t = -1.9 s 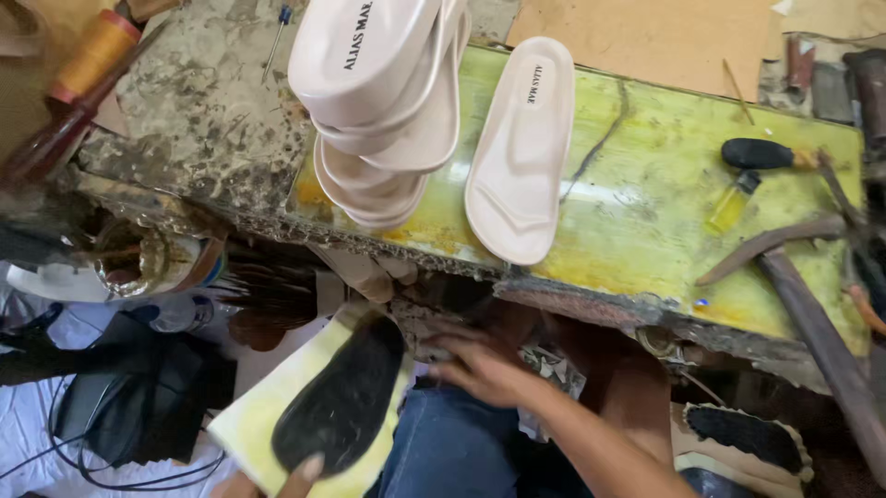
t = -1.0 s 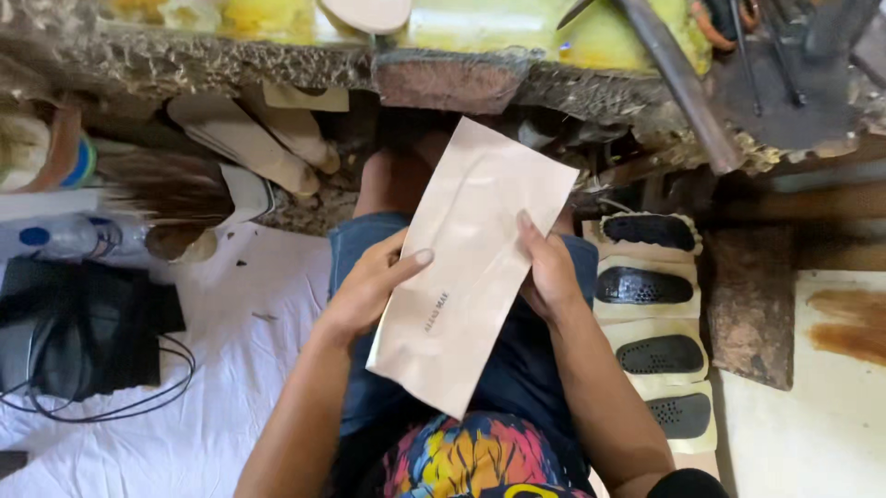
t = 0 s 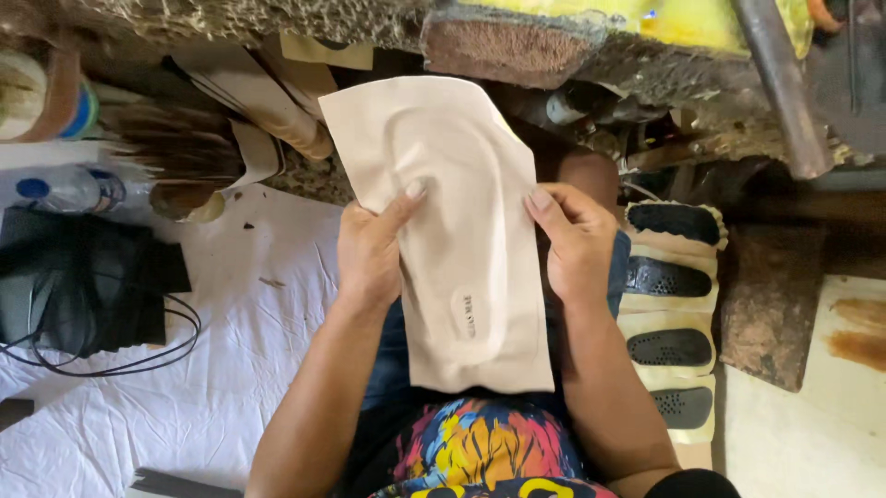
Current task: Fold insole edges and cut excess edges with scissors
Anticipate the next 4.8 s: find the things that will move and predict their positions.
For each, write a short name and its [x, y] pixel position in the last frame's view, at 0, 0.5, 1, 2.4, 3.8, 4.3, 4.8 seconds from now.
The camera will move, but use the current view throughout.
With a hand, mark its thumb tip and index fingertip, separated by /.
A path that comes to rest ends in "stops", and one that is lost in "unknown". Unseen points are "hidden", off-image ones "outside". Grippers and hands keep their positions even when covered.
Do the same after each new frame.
black insole covered with beige leather sheet: [451, 232] [445, 241] [460, 240] [469, 240] [404, 240] [423, 212] [392, 169]
left hand: [424, 175]/[424, 180] [425, 175]/[426, 171] [443, 173]/[446, 177] [460, 170]/[454, 152] [423, 196]/[432, 185] [436, 197]/[410, 200] [440, 332]/[458, 301]
right hand: [529, 188]/[523, 197] [492, 191]/[485, 199] [506, 173]/[493, 170] [511, 88]/[498, 97] [469, 106]/[461, 131] [474, 135]/[475, 135] [509, 235]/[521, 153]

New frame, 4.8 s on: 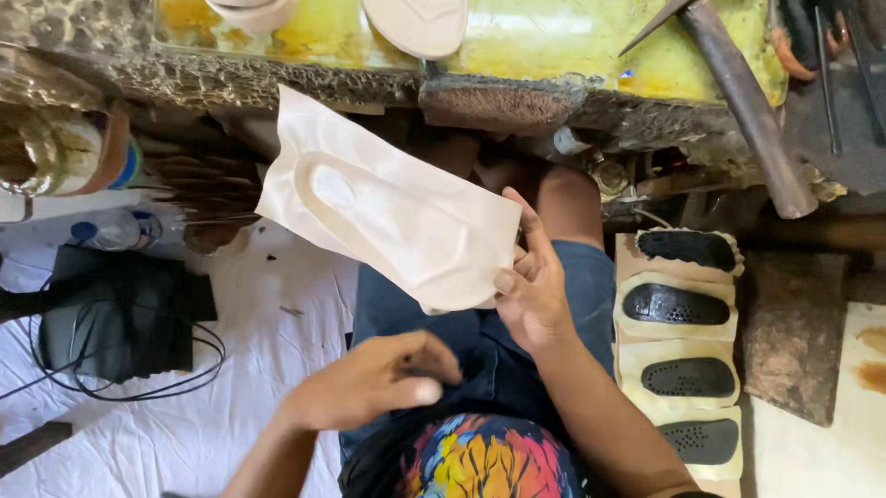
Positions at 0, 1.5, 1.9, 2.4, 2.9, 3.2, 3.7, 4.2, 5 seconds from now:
black insole covered with beige leather sheet: [392, 214] [334, 213] [334, 203] [355, 207] [387, 214] [404, 215] [470, 224] [462, 245] [472, 254]
left hand: [427, 368]/[450, 337] [426, 279]/[404, 239] [419, 281]/[400, 243] [426, 296]/[411, 255] [431, 309]/[425, 271] [414, 291]/[423, 253] [473, 259]/[472, 248] [466, 259]/[458, 242] [467, 228]/[468, 221]
right hand: [498, 274]/[512, 195] [505, 230]/[468, 230] [466, 245]/[466, 259] [462, 245]/[463, 255] [468, 259]/[448, 256] [463, 297]/[467, 292] [496, 304]/[500, 305] [487, 269]/[501, 269] [486, 281]/[493, 260]

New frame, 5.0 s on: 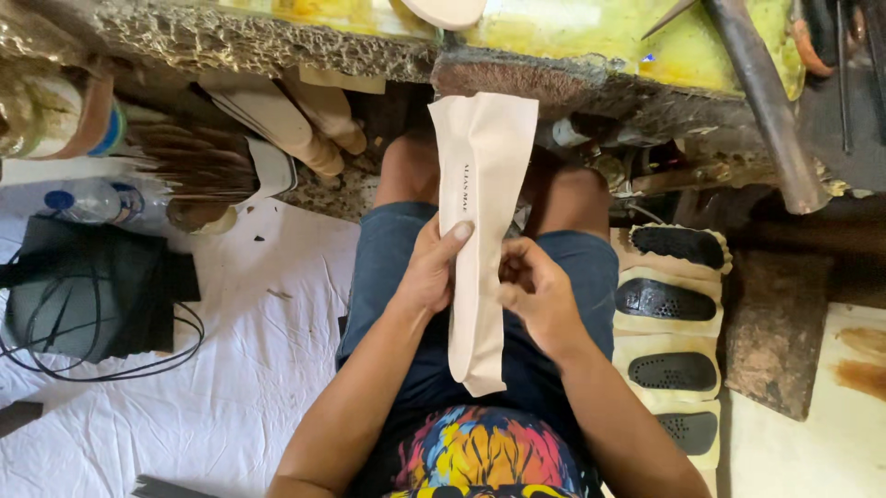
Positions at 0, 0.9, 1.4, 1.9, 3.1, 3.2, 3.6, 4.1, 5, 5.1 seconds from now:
black insole covered with beige leather sheet: [479, 246] [482, 275] [485, 239] [494, 262] [490, 253] [491, 255] [489, 253] [481, 256] [475, 270] [475, 268]
left hand: [476, 218]/[475, 211] [480, 248]/[493, 232] [484, 211]/[478, 205] [504, 232]/[488, 233] [465, 209]/[474, 210] [466, 211]/[473, 209] [483, 234]/[474, 202] [465, 213]/[459, 196] [454, 234]/[452, 215] [454, 230]/[451, 210]
right hand: [492, 275]/[499, 253] [510, 251]/[515, 251] [533, 199]/[532, 201] [532, 218]/[523, 186] [521, 219]/[518, 225] [512, 218]/[510, 225] [517, 228]/[518, 226] [509, 205]/[496, 196] [482, 210]/[484, 210] [480, 210]/[482, 212]

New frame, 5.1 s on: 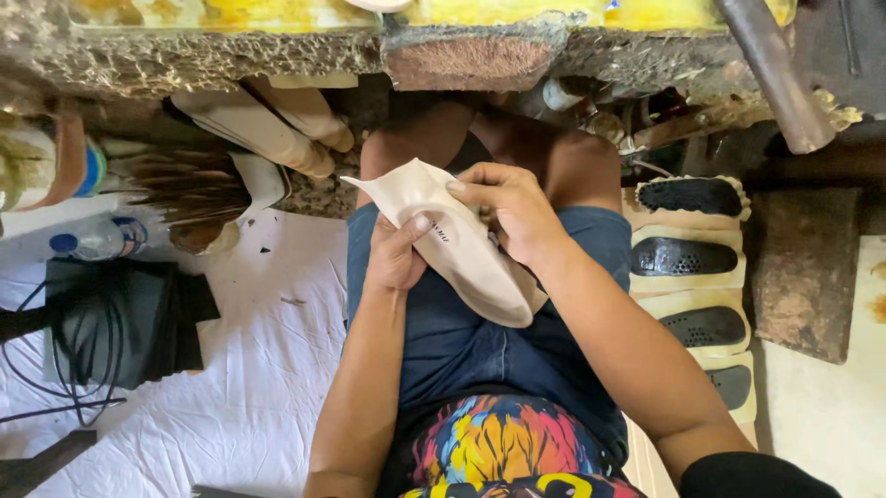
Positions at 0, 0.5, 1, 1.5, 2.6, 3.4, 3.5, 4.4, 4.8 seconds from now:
black insole covered with beige leather sheet: [460, 249] [479, 239] [501, 243] [514, 240] [486, 248] [494, 241] stops
left hand: [432, 215]/[427, 195] [473, 217]/[462, 203] [506, 226]/[491, 210] [532, 220]/[517, 208] [473, 227]/[470, 209] [483, 213]/[478, 190] [484, 211]/[478, 191] [490, 216]/[486, 198] [491, 212]/[487, 197]
right hand: [455, 190]/[458, 191] [498, 181]/[504, 177] [529, 176]/[519, 183] [550, 184]/[563, 178] [566, 206]/[539, 193] [529, 187]/[538, 193] [536, 190]/[543, 194] [524, 180]/[529, 188] [521, 196]/[525, 189]

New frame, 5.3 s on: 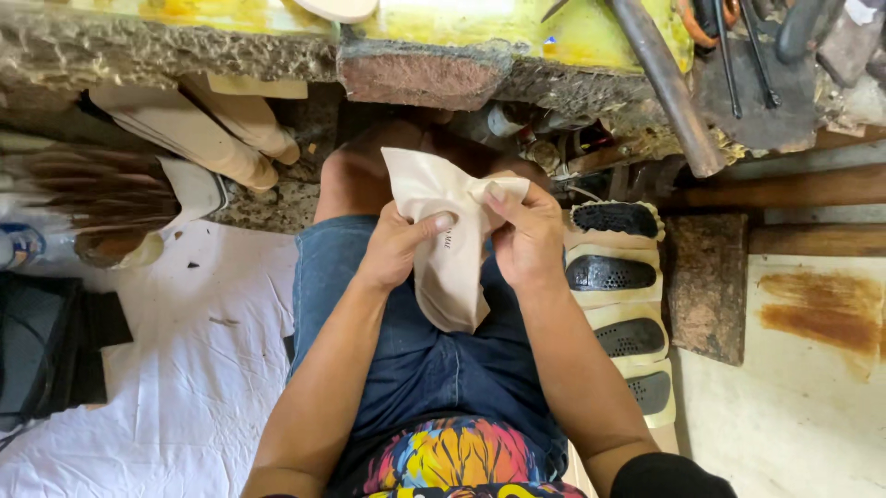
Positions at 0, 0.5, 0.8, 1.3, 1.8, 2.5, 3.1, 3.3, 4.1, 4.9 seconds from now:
black insole covered with beige leather sheet: [451, 249] [446, 260] [439, 218] [444, 220] [466, 241] [474, 235] [468, 231] [465, 228] [473, 236] [462, 241]
left hand: [453, 218]/[449, 209] [438, 224]/[435, 207] [436, 207]/[430, 193] [447, 213]/[439, 200] [474, 242]/[462, 223] [479, 239]/[466, 223] [474, 241]/[463, 220] [475, 238]/[463, 217] [484, 250]/[474, 226] [459, 250]/[456, 224]
right hand: [487, 188]/[491, 190] [454, 188]/[459, 188] [458, 177]/[452, 172] [466, 195]/[469, 188] [501, 203]/[488, 193] [557, 174]/[530, 175] [517, 171]/[516, 183] [518, 201]/[493, 178] [503, 199]/[512, 204] [488, 199]/[481, 204]

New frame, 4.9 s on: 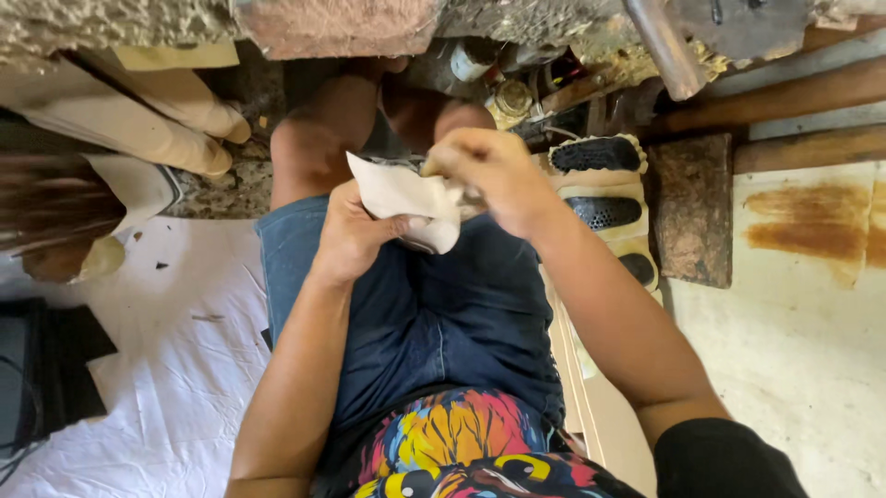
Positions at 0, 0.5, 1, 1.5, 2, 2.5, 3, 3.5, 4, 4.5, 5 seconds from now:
black insole covered with beige leather sheet: [422, 210] [433, 210] [474, 207] [471, 205] [476, 254] [468, 263] [482, 251] [464, 268] [471, 269] [466, 262] [473, 251]
left hand: [422, 219]/[415, 191] [436, 217]/[424, 191] [480, 219]/[468, 190] [490, 227]/[477, 194] [514, 263]/[512, 255] [516, 274]/[510, 267] [525, 273]/[523, 251] [526, 295]/[507, 285] [537, 300]/[518, 283] [529, 305]/[519, 280] [542, 299]/[537, 232]
right hand: [443, 160]/[437, 166] [463, 179]/[470, 180] [510, 184]/[495, 153] [499, 171]/[504, 177] [518, 231]/[525, 235] [529, 233]/[528, 236] [537, 251]/[545, 233] [526, 245]/[543, 249] [549, 252]/[553, 247] [551, 255]/[555, 260] [574, 266]/[553, 235]

